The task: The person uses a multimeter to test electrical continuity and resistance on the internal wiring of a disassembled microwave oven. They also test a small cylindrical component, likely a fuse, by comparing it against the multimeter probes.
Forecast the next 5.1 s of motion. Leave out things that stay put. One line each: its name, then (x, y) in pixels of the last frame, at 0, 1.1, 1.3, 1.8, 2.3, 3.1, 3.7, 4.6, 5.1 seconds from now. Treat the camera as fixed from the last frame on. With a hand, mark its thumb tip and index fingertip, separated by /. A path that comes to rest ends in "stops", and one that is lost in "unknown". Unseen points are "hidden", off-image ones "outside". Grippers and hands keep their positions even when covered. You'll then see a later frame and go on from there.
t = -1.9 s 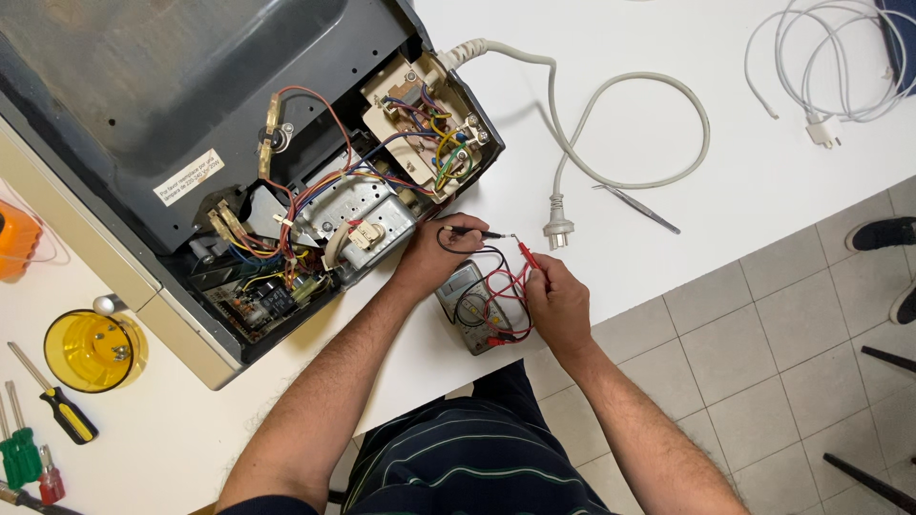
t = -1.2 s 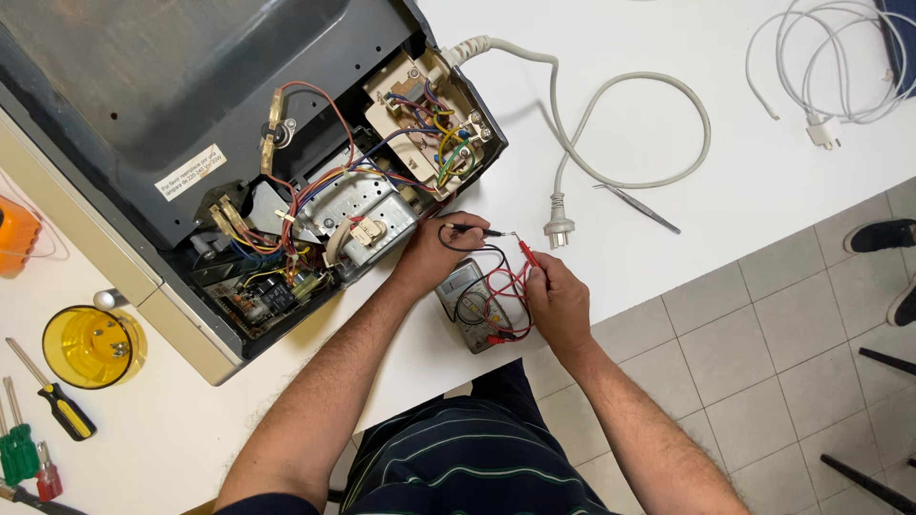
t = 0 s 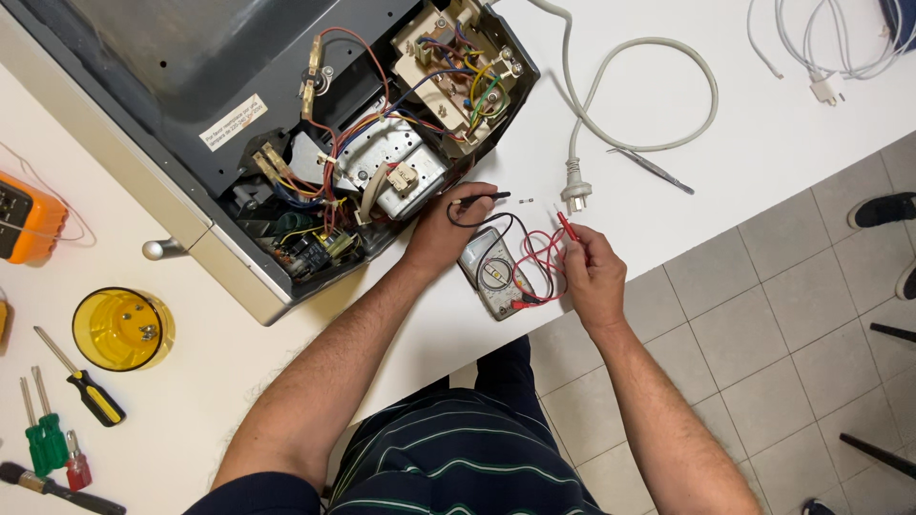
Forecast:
red multimeter probe: (567, 227) (448, 391) (407, 383) (333, 389) (282, 370) (323, 309) hidden hidden hidden
black multimeter probe: (487, 197) (481, 367) (446, 364) (369, 357) (332, 340) (353, 288) (378, 273) hidden hidden
left hand: (488, 201)/(496, 189) (445, 429)/(445, 398) (429, 429)/(429, 415) (310, 418)/(299, 400) (236, 421)/(225, 402) outside outside outside outside
right hand: (576, 245)/(571, 228) (468, 418)/(447, 398) (434, 412)/(431, 393) (351, 414)/(332, 405) (295, 399)/(279, 389) (327, 330)/(315, 309) (320, 313)/(312, 291) outside outside

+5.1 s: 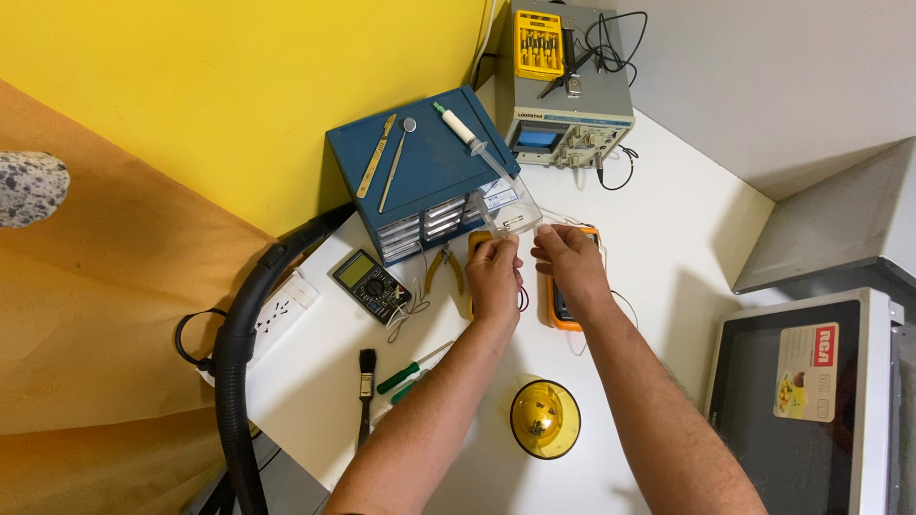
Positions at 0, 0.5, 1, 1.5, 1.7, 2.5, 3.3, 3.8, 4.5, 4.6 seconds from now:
clear plastic parts drawer: (508, 209) (507, 206) (509, 210) (518, 226) (532, 243) (616, 483) outside outside outside outside
left hand: (515, 240)/(518, 246) (515, 240)/(520, 246) (519, 251)/(526, 263) (506, 234)/(488, 233) (522, 256)/(499, 246) (584, 498)/(578, 452) outside outside outside outside
right hand: (540, 225)/(544, 229) (538, 220)/(542, 205) (539, 219)/(536, 218) (551, 247)/(548, 239) (568, 273)/(563, 266) outside outside outside outside outside

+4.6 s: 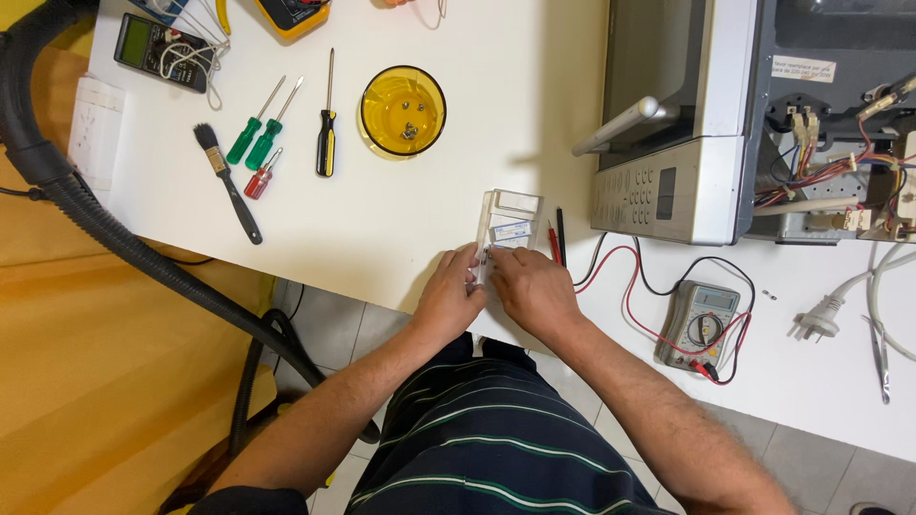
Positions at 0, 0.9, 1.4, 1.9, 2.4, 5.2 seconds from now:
clear plastic parts drawer: (508, 239) (503, 237) (503, 237) (503, 245) (495, 241) outside
left hand: (479, 291)/(472, 247) (478, 289)/(468, 244) (478, 285)/(473, 256) (488, 271)/(469, 277) (476, 267)/(465, 284) outside
right hand: (496, 274)/(497, 257) (491, 266)/(492, 260) (489, 270)/(489, 258) (541, 288)/(547, 274) (550, 297)/(560, 299) unknown

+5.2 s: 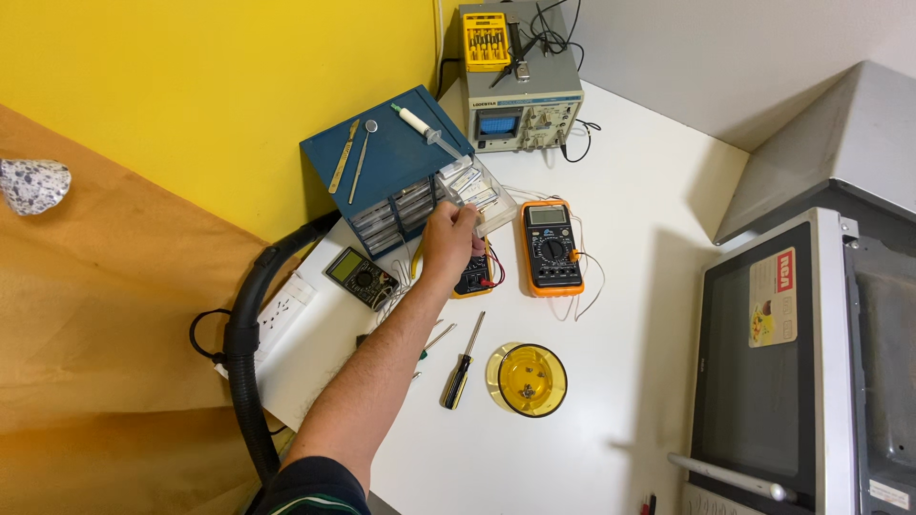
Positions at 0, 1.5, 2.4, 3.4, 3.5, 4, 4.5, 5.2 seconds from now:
red multimeter probe: (644, 508) (644, 508) (644, 508) outside outside outside outside outside
black multimeter probe: (653, 504) (653, 504) (653, 504) outside outside outside outside outside
left hand: (471, 205)/(474, 219) (453, 209)/(447, 207) outside outside outside outside outside outside

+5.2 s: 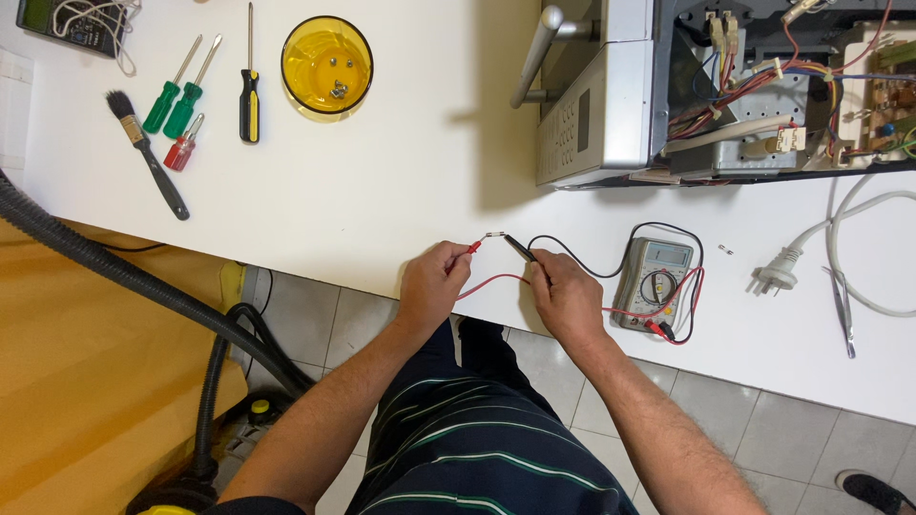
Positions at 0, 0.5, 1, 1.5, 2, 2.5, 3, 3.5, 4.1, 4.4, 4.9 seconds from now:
red multimeter probe: (469, 250) (478, 250) (492, 257) (513, 264) (563, 229) (596, 238) (595, 229) (599, 235) (603, 242) stops
black multimeter probe: (521, 249) (525, 249) (546, 254) (554, 266) (591, 254) (612, 264) (610, 257) (617, 253) stops
small glass cartridge fuse: (495, 235) (495, 235) (495, 235) (495, 235) (554, 209) (579, 219) (608, 231) (615, 234) (622, 236) (623, 236) (627, 253)
gray digital multimeter: (654, 286) (654, 286) (654, 286) (654, 286) (654, 286) (668, 284) (675, 280) stops
left hand: (464, 257)/(468, 254) (465, 256)/(470, 254) (482, 265)/(483, 258) (505, 268)/(505, 261) (545, 229)/(563, 212) (589, 239)/(590, 234) (584, 234)/(592, 215) (589, 237)/(604, 225) (590, 245)/(609, 232) stops
right hand: (535, 266)/(532, 254) (539, 267)/(534, 253) (556, 272)/(554, 259) (563, 284)/(564, 271) (590, 277)/(589, 262) (609, 286)/(613, 263) (608, 280)/(611, 257) (616, 278)/(616, 257) (621, 285)/(623, 258) stops

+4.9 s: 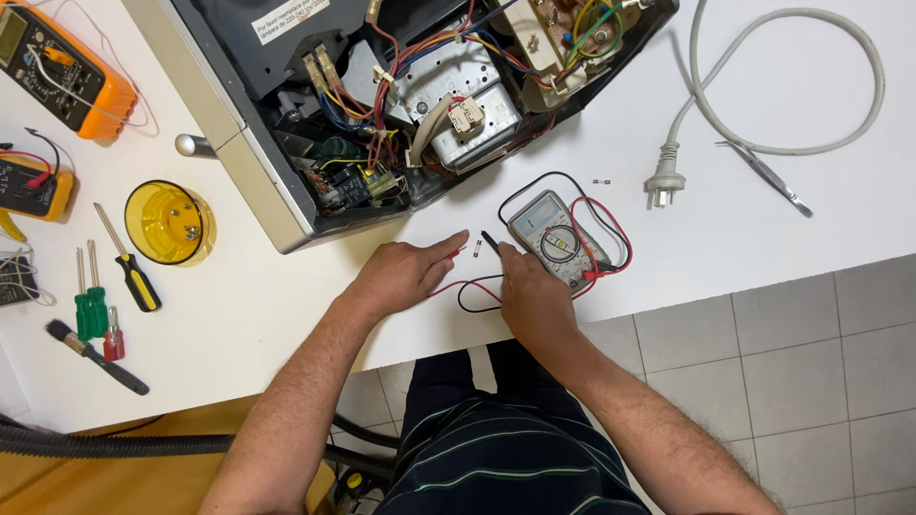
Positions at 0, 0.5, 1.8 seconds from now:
red multimeter probe: (454, 255) (463, 268) (472, 260)

